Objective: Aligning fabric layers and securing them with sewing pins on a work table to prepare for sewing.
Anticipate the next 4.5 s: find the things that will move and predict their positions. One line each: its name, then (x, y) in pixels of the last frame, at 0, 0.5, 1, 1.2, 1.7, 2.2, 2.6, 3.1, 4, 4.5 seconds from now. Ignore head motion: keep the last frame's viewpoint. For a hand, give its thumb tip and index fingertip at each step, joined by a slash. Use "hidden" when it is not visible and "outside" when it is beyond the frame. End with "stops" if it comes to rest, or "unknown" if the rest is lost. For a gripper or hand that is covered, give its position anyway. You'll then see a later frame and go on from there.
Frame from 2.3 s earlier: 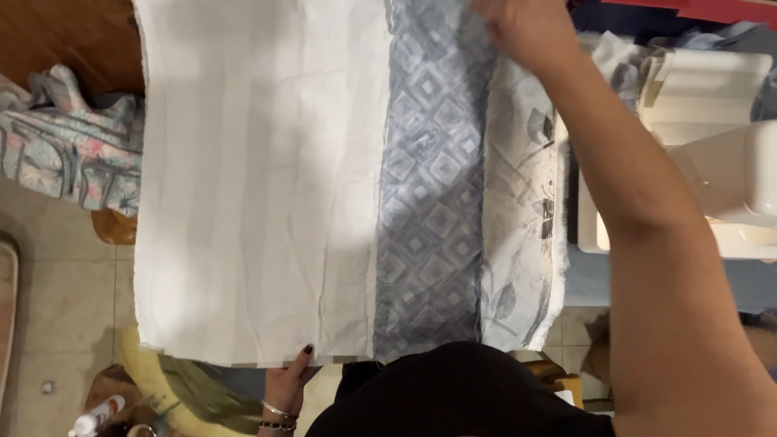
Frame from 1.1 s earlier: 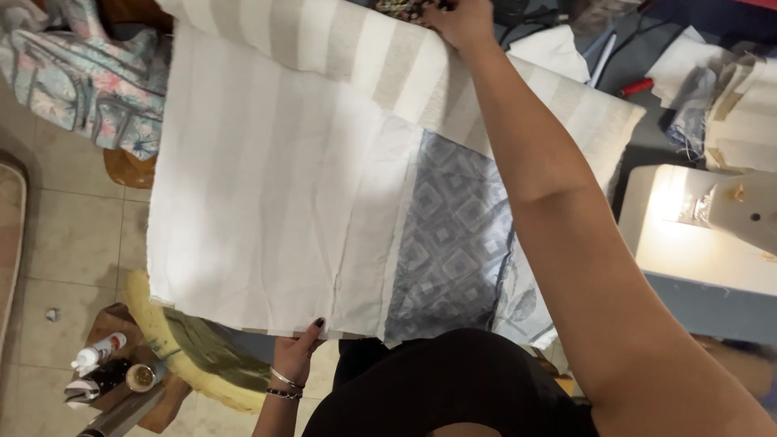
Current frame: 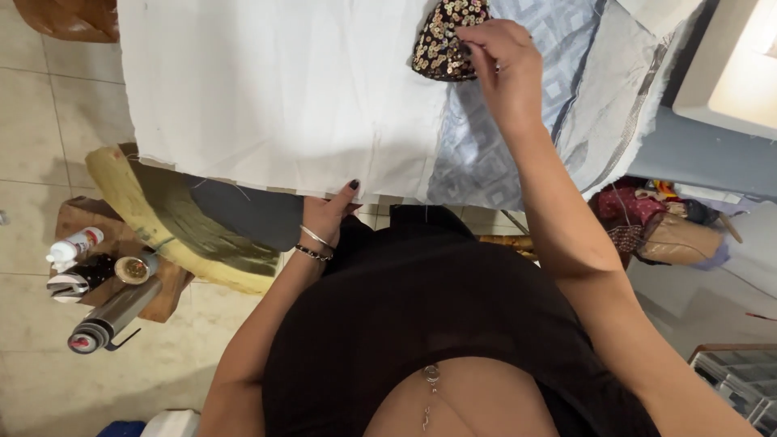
layered patchwork and striped fabric: (382, 91) (372, 126) (374, 135) (383, 133) (381, 139) (382, 133) (384, 129) (368, 106) (342, 112) (345, 110)
left hand: (356, 183)/(334, 216) (359, 187)/(344, 173) (364, 185)/(351, 174) (367, 182)/(354, 168) (366, 183)/(355, 169) (364, 187)/(356, 173) (354, 178)/(357, 176) (342, 182)/(345, 187) (247, 156)/(243, 147) (229, 159)/(225, 167)

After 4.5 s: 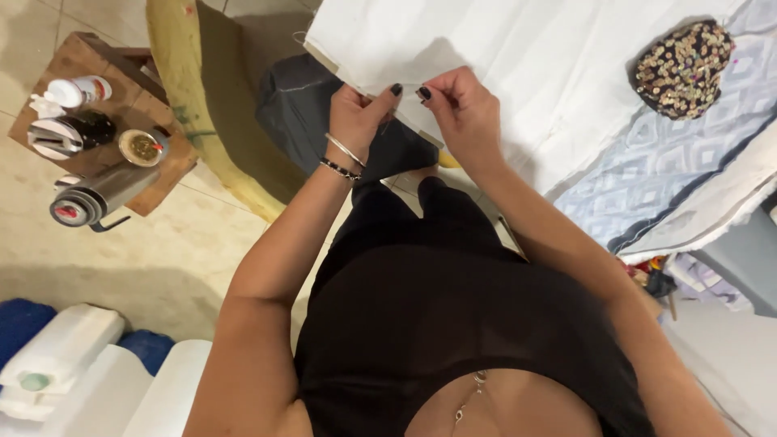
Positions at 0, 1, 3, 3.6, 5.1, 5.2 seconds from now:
layered patchwork and striped fabric: (565, 97) (561, 81) (556, 143) (549, 149) (574, 123) (555, 111)
teal-headed sewing pin: hidden hidden (680, 165) (635, 212) (613, 225) (605, 222)
left hand: (397, 88)/(386, 95) (399, 87)/(399, 92) (546, 190)/(547, 203) (571, 210)/(561, 206) (559, 210)/(548, 193) (555, 214)/(548, 202)
right hand: (425, 90)/(431, 93) (424, 91)/(421, 95) (688, 165)/(675, 169) (645, 217)/(640, 216) (618, 225)/(625, 221) (668, 204)/(671, 199)

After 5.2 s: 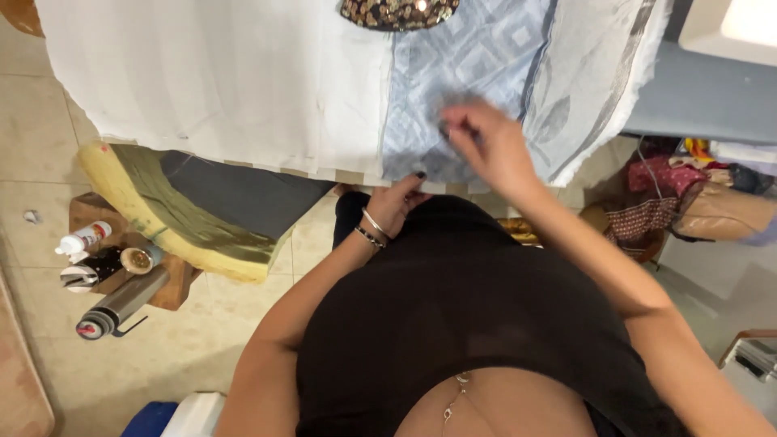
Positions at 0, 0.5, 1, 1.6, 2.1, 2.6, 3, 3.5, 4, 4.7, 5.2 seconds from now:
layered patchwork and striped fabric: (358, 85) (340, 87) (339, 93) (366, 115) (405, 142) (431, 145) (455, 146) (453, 139) (464, 152) (451, 158) (433, 150)
left hand: (422, 178)/(419, 169) (439, 177)/(440, 176) (453, 187)/(453, 189) (483, 189)/(472, 174) (469, 175)/(461, 169) (482, 183)/(480, 193) (500, 176)/(496, 195) (496, 171)/(487, 175) (494, 182)/(491, 197) (496, 183)/(495, 194) (489, 177)/(479, 171)
right hand: (446, 127)/(445, 121) outside/(453, 19) unknown

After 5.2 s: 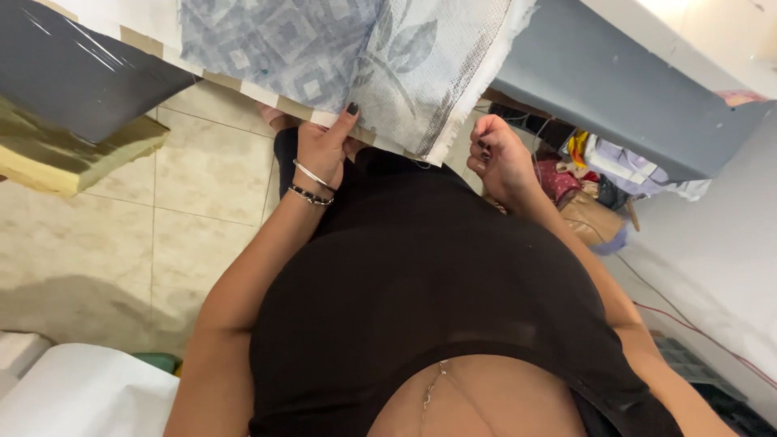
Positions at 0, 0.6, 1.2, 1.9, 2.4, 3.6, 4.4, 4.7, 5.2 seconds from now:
layered patchwork and striped fabric: (291, 49) (294, 55) (297, 58) (309, 60) (322, 57) (320, 62) (316, 57) (324, 54) (334, 39)
teal-headed sewing pin: hidden (261, 65) (262, 66) (272, 73) (277, 77) (270, 80) (268, 74) hidden hidden
left hand: (356, 104)/(350, 97) (351, 97)/(346, 97) (356, 94)/(352, 93) (365, 115)/(350, 106) (357, 121)/(349, 113) (363, 120)/(354, 131) (359, 116)/(358, 125) (367, 120)/(365, 129) (331, 108)/(321, 93)
right hand: (477, 136)/(477, 130) (464, 140)/(465, 141) (419, 145)/(425, 142) (385, 132)/(374, 119) (419, 132)/(401, 132) (379, 126)/(381, 125) (385, 130)/(386, 125) (378, 124)/(379, 121) (423, 139)/(431, 139)

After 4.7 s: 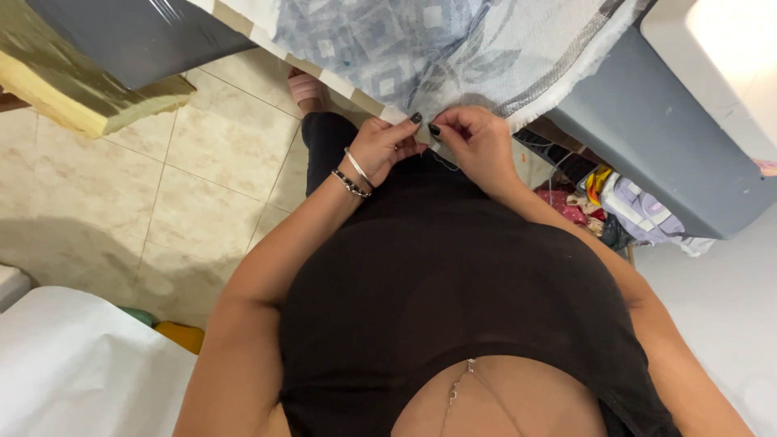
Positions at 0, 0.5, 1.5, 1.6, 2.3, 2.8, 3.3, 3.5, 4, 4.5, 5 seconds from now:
layered patchwork and striped fabric: (395, 49) (405, 35) (409, 14) (407, 19) (405, 31) (402, 37) (404, 34) (400, 31) (404, 43) stops
teal-headed sewing pin: hidden hidden hidden (350, 72) (341, 68) (340, 65) (336, 65) (340, 61) (328, 54) (327, 54) (324, 49)
left hand: (419, 121)/(415, 129) (388, 103)/(380, 85) (370, 104)/(364, 83) (370, 103)/(365, 84) (402, 108)/(393, 102) (409, 116)/(405, 104) (402, 122)/(397, 115) (406, 121)/(401, 113) (416, 126)/(400, 98) (412, 129)/(401, 111) (406, 125)/(398, 112)
right hand: (436, 127)/(437, 124) (470, 149)/(474, 150) (408, 122)/(395, 117) (413, 100)/(395, 87) (440, 106)/(420, 105) (416, 103)/(407, 107) (413, 103)/(413, 109) (401, 107)/(407, 96) (434, 142)/(441, 129) (431, 139)/(442, 134) (444, 129)/(437, 123)

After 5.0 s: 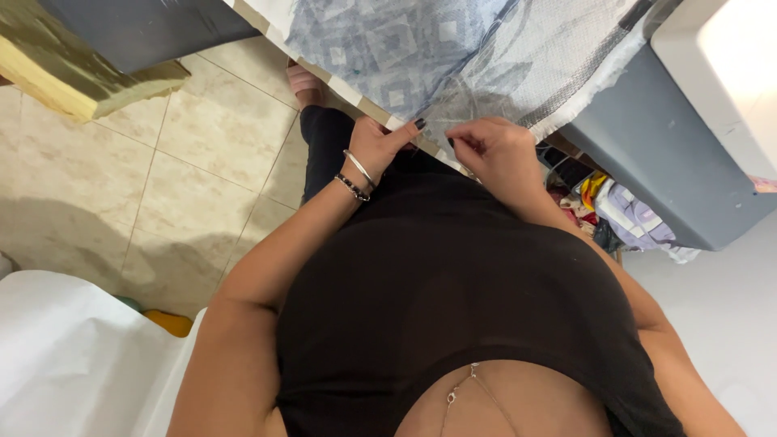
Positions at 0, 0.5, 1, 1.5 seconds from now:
layered patchwork and striped fabric: (419, 51) (417, 49) (420, 47) (429, 35)
sewing pin: (446, 134) (435, 126) (435, 128) (433, 122)
right hand: (455, 140)/(449, 135) (446, 126)/(441, 128) (447, 130)/(444, 125) (446, 125)/(442, 119)

